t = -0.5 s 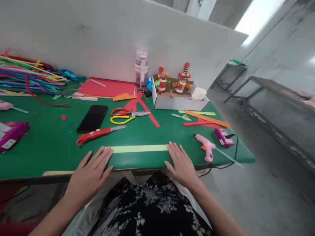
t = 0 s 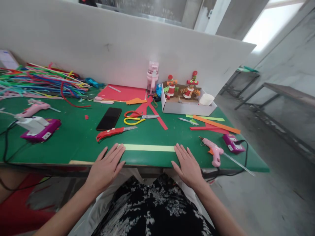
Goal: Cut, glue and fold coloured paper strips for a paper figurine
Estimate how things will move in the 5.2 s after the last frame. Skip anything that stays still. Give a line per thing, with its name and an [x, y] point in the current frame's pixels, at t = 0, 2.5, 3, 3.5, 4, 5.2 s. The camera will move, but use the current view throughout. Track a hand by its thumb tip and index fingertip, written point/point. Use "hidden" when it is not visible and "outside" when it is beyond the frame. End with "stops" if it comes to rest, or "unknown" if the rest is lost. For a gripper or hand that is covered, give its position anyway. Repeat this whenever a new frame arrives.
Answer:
light green paper strip: [148, 148] [167, 159] [161, 163] [162, 164] [159, 171] [149, 168]
scissors with yellow and red handles: [141, 117] [115, 192] [129, 176] hidden hidden [106, 177]
left hand: [124, 161]/[126, 148] [115, 207]/[115, 200] [137, 191]/[136, 187] unknown
right hand: [172, 161]/[173, 147] [144, 185]/[148, 176] [140, 193]/[143, 184] [144, 185]/[145, 181] [149, 178]/[149, 181] [197, 157]/[186, 163]

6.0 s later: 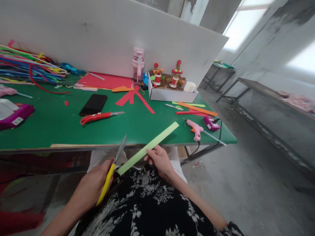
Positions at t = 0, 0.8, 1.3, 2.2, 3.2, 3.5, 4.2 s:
light green paper strip: [148, 148] [154, 145] [151, 146] [151, 147] [150, 148] [149, 149] [148, 150]
scissors with yellow and red handles: [114, 165] [122, 171] [122, 170] [122, 170] [121, 170] [123, 170] [125, 170]
left hand: [111, 173]/[114, 165] [109, 178]/[115, 170] [109, 179]/[115, 172] [111, 178]/[116, 172] [107, 177]/[114, 171] [113, 177]/[117, 171] [112, 181]/[121, 170]

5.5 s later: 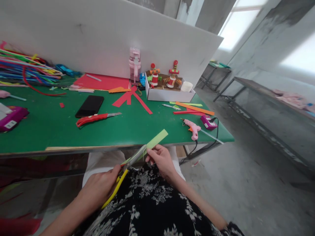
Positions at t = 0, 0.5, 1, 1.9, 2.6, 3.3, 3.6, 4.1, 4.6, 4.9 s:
light green paper strip: [143, 153] [141, 156] [141, 158] [141, 159] [140, 160] [139, 162] [141, 159] [141, 160] [140, 163] [139, 163]
scissors with yellow and red handles: [125, 168] [126, 168] [125, 169] [128, 166] [128, 167] [130, 166] [128, 167] [129, 167] [132, 163] [132, 163]
left hand: [116, 177]/[120, 172] [117, 178]/[123, 170] [114, 179]/[120, 172] [117, 176]/[123, 167] [118, 176]/[124, 167] [118, 176]/[125, 167] [118, 177]/[124, 169] [119, 175]/[122, 169] [121, 170]/[124, 164] [122, 170]/[125, 163]

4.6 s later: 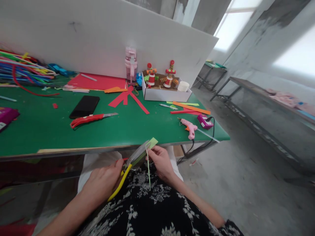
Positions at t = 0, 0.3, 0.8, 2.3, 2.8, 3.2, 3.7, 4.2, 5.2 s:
light green paper strip: [136, 163] [136, 163] [136, 164] [143, 142] [146, 137] [141, 141] [143, 146] [143, 151] [143, 153]
scissors with yellow and red handles: [128, 164] [129, 164] [129, 164] [110, 152] [114, 150] [117, 148] [118, 157] [113, 162] [123, 168]
left hand: [118, 171]/[121, 164] [119, 171]/[122, 164] [118, 172]/[124, 164] [113, 159]/[113, 158] unknown
right hand: [144, 148]/[145, 153] [142, 149]/[144, 155] [142, 150]/[144, 156] [159, 134]/[161, 137] [150, 151]/[145, 148] [142, 155]/[138, 152] [137, 147]/[137, 150] [150, 141]/[149, 148] [145, 147]/[145, 149]

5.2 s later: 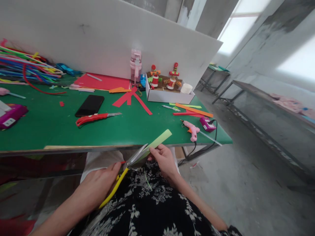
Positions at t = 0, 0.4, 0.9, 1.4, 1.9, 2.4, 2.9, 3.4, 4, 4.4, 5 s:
light green paper strip: [146, 153] [146, 153] [146, 153] [146, 154] [143, 156] [142, 156] [142, 156] [141, 155] [139, 157] stops
right hand: [148, 147]/[147, 149] [147, 147]/[147, 149] [148, 147]/[148, 149] [148, 147]/[148, 150] [144, 150]/[144, 151] [145, 149]/[145, 152] [146, 148]/[145, 148] [148, 142]/[148, 148] [145, 144]/[146, 150] [142, 148]/[143, 153] [141, 148]/[142, 152]

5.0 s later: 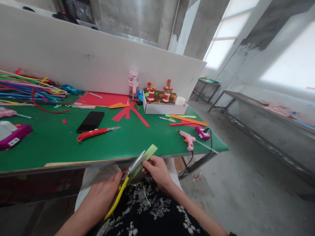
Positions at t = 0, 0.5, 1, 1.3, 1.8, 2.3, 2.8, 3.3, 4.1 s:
right hand: [139, 160]/[139, 164] [139, 160]/[140, 165] [139, 160]/[139, 163] [144, 154]/[145, 158] [143, 157]/[144, 163] [141, 159]/[141, 164] [141, 159]/[142, 164] [145, 155]/[145, 158] [140, 160]/[141, 166]

